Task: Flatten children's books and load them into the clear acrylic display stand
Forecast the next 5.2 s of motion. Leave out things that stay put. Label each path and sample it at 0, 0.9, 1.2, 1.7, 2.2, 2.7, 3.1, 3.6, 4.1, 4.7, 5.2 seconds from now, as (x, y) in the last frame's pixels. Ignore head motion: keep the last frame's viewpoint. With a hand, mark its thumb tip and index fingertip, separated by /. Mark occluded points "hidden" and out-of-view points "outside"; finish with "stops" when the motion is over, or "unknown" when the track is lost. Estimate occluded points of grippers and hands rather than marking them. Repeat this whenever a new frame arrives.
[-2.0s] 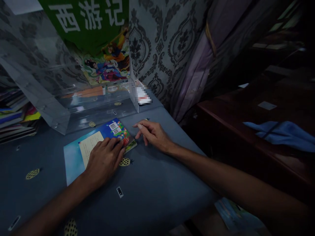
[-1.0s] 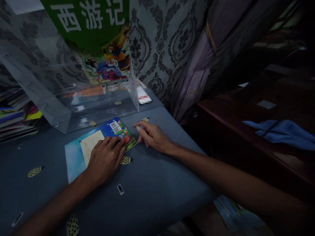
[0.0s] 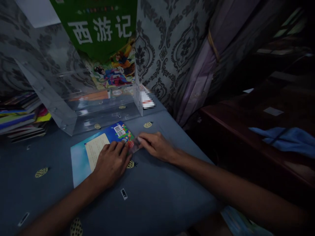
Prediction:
blue children's book with fish cover: (103, 151) (104, 153) (103, 152) (104, 152) (102, 151) (103, 151) (102, 172) (109, 155) stops
left hand: (130, 153)/(129, 145) (125, 134)/(124, 124) (135, 148)/(126, 127) (137, 150)/(127, 129) (137, 150)/(127, 129) (123, 147)/(120, 131) (92, 164)/(89, 157) (96, 154)/(93, 143) (107, 140)/(106, 136) (115, 130)/(122, 123) (115, 131)/(123, 124)
right hand: (139, 139)/(136, 143) (138, 139)/(141, 148) (138, 139)/(139, 146) (122, 122)/(117, 122) (134, 134)/(128, 135) (141, 155)/(135, 151) (130, 157)/(126, 144) (118, 131)/(115, 126) (119, 132)/(116, 124) (122, 131)/(117, 120) (123, 135)/(119, 133)

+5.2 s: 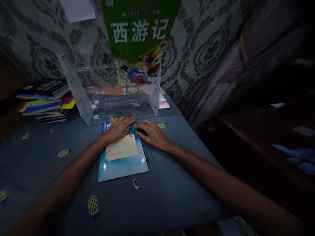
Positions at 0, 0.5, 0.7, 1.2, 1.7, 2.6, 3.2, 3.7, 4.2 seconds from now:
blue children's book with fish cover: (122, 148) (121, 148) (121, 148) (121, 149) (122, 147) (120, 148) (123, 147) (122, 148) (123, 178)
left hand: (130, 127)/(137, 121) (130, 127)/(136, 121) (130, 127)/(136, 121) (130, 127)/(136, 122) (131, 127)/(134, 125) (144, 195)/(147, 160) (120, 152)/(120, 133) (120, 139)/(117, 125) (122, 164)/(123, 142)
right hand: (137, 132)/(133, 130) (143, 149)/(138, 149) (147, 165)/(140, 164) (146, 160)/(139, 159) (137, 128)/(131, 120) (130, 137)/(129, 122) (131, 136)/(128, 122) (131, 138)/(127, 123) (139, 173)/(135, 146)

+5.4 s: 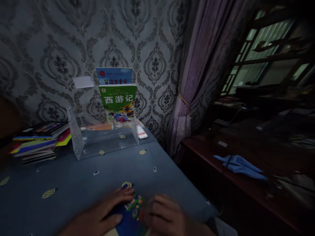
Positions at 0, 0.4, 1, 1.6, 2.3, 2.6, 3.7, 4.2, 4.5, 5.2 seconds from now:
blue children's book with fish cover: (127, 222) (108, 171) (119, 179) (120, 177) (121, 178) (119, 179) (118, 176) (118, 175) (119, 175) (119, 177)
left hand: (122, 217)/(134, 199) (82, 173)/(100, 177) unknown
right hand: (145, 233)/(143, 224) (136, 157)/(141, 166) (134, 186)/(141, 187) (135, 179)/(138, 178) (125, 155)/(121, 150) (125, 155)/(122, 150) (125, 154)/(121, 150) (125, 155)/(121, 150) (125, 155)/(122, 151) (124, 162)/(122, 154)

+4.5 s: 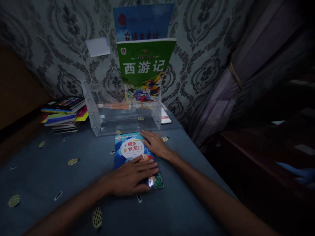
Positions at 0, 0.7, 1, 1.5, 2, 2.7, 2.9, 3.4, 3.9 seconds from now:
left hand: (152, 191)/(160, 171) (123, 145)/(124, 136) (123, 145)/(124, 136) (123, 145)/(124, 136) (123, 145)/(124, 136) (122, 146)/(122, 137) (130, 159)/(126, 147) (117, 149)/(116, 145) (118, 142)/(127, 144)
right hand: (143, 140)/(139, 134) (141, 148)/(140, 138) (142, 176)/(139, 157) (144, 187)/(137, 164) (125, 162)/(122, 149) (136, 166)/(141, 150) (136, 167)/(140, 151) (138, 168)/(141, 151) (139, 164)/(141, 147)

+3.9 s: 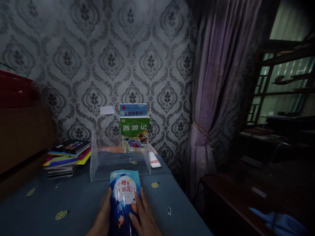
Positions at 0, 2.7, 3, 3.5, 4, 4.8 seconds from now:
blue children's book with fish cover: (125, 205) (132, 213) (132, 209) (132, 210) stops
left hand: (112, 186)/(119, 190) (121, 211)/(126, 206) (120, 209)/(127, 201) (119, 211)/(127, 200) (112, 199)/(122, 188) (117, 187)/(126, 182)
right hand: (130, 215)/(133, 193) (124, 197)/(117, 190) (125, 189)/(119, 181) (138, 188)/(136, 178) stops

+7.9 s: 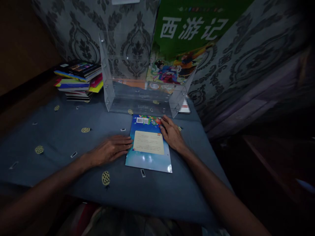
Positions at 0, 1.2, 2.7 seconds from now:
left hand: (127, 153)/(135, 147) (163, 130)/(168, 124) (162, 130)/(166, 125)
right hand: (160, 126)/(159, 119) (170, 119)/(164, 113) (163, 124)/(159, 116)

